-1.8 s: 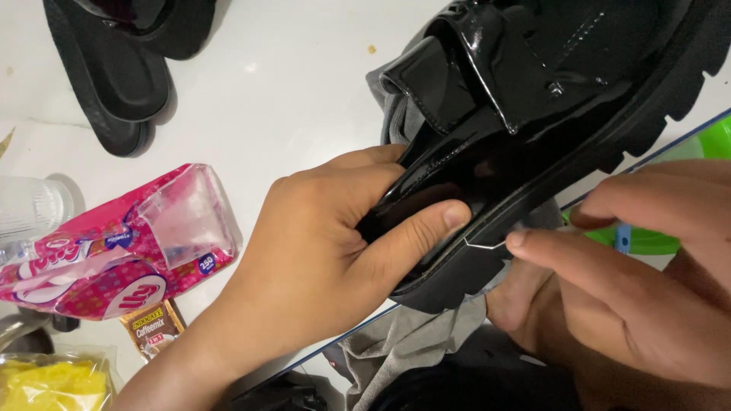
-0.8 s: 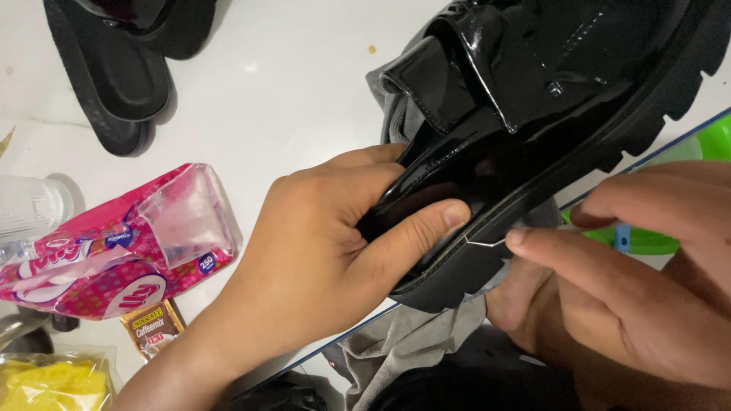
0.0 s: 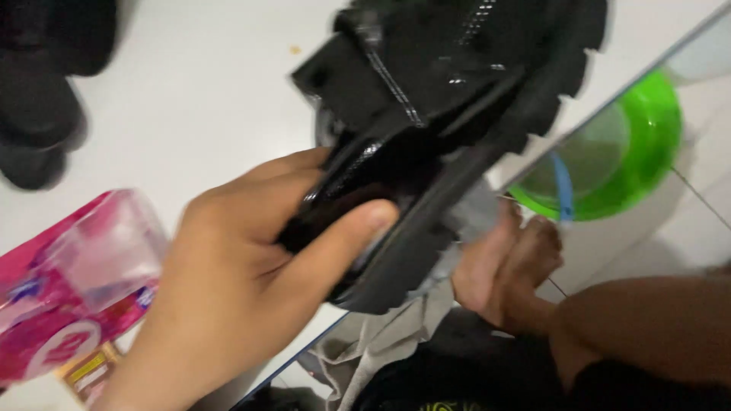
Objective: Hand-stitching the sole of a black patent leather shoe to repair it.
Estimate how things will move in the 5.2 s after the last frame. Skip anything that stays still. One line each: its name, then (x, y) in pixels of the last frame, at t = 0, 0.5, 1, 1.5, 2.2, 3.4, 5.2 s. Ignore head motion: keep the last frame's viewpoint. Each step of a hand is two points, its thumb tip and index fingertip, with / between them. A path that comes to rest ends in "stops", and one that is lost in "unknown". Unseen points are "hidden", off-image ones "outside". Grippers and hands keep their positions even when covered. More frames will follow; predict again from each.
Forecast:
black patent leather loafer: (440, 120) (417, 118) (422, 119) (449, 108) (459, 81) (454, 88) (463, 96)
double-ended metal hook tool: (614, 140) (633, 125) (635, 130) (593, 145) (545, 162) (551, 174) hidden
left hand: (377, 210)/(358, 242) (364, 210)/(368, 173) (367, 210)/(369, 193) (386, 204)/(357, 236) (392, 183)/(370, 212) (392, 187)/(368, 218) (398, 194)/(373, 223)
right hand: (550, 199)/(546, 200) (630, 128)/(628, 133) (633, 137)/(613, 125) (504, 240)/(498, 232) (356, 123)/(359, 124) (468, 131)/(464, 123) unknown

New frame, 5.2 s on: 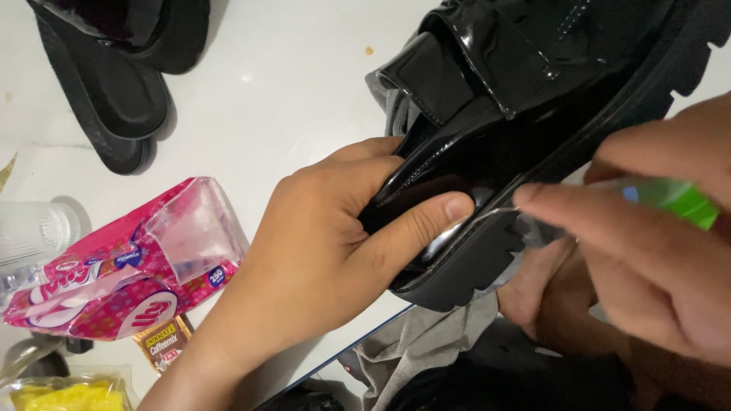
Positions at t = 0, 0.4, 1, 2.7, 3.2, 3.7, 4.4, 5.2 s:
double-ended metal hook tool: hidden (604, 186) (604, 183) hidden (548, 221) (552, 220) (545, 225) (552, 221)
left hand: (456, 201)/(426, 229) (457, 199)/(427, 228) (457, 199)/(430, 230) (454, 197)/(431, 221) (454, 205)/(431, 228) (454, 205)/(441, 226) (456, 206)/(424, 236) (458, 207)/(426, 229)

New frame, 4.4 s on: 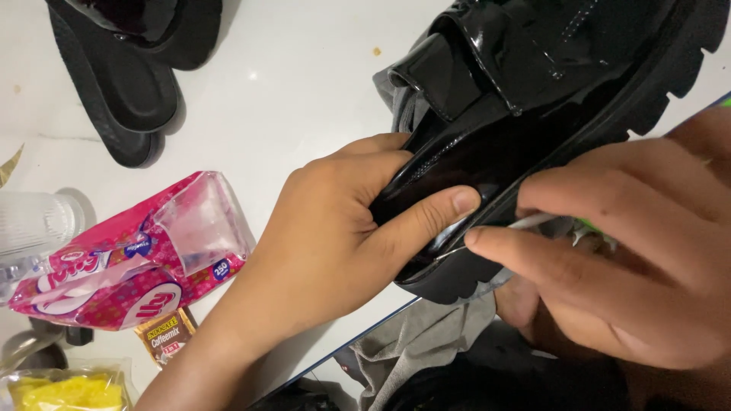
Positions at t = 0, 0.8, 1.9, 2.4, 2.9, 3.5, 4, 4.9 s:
black patent leather loafer: (537, 100) (537, 101) (537, 102) (535, 109) (540, 116) (546, 118) (539, 116) (549, 113)
double-ended metal hook tool: (549, 216) (556, 212) (562, 211) (526, 243) (551, 233) (581, 221) (601, 228) (603, 271)
left hand: (465, 195)/(431, 225) (467, 196)/(434, 219) (465, 195)/(442, 215) (468, 200)/(418, 230) (471, 204)/(420, 235) (462, 196)/(413, 238) (458, 194)/(402, 239) (471, 195)/(419, 236)
right hand: (518, 248)/(476, 231) (507, 247)/(478, 229) (541, 215)/(486, 230) (509, 232)/(462, 248) (489, 232)/(494, 250) (477, 306)/(546, 287) (491, 289)/(497, 255) (501, 314)/(471, 282)

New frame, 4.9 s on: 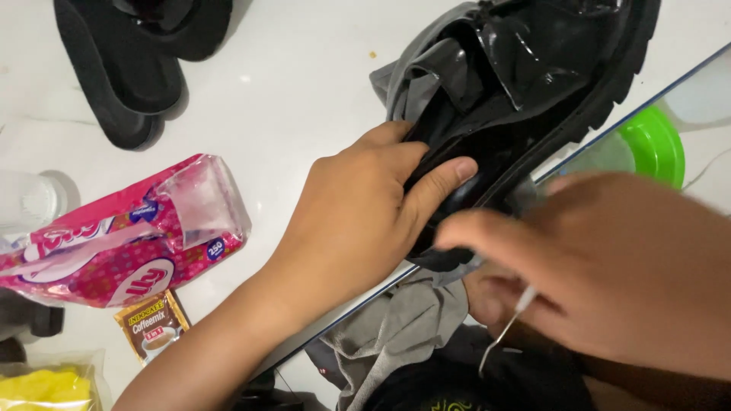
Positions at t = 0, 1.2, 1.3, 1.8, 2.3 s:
black patent leather loafer: (523, 100) (522, 105) (526, 112) (612, 151) (591, 155)
double-ended metal hook tool: (565, 234) (704, 221) (682, 229) (709, 218) (722, 217)
left hand: (464, 167)/(416, 208) (467, 253)/(448, 194) (454, 272)/(409, 219) (424, 255)/(459, 223) (434, 278)/(445, 222)
right hand: (484, 279)/(459, 250) (676, 242)/(684, 228) (662, 256)/(667, 243) (546, 250)/(547, 261) (551, 251)/(552, 255)

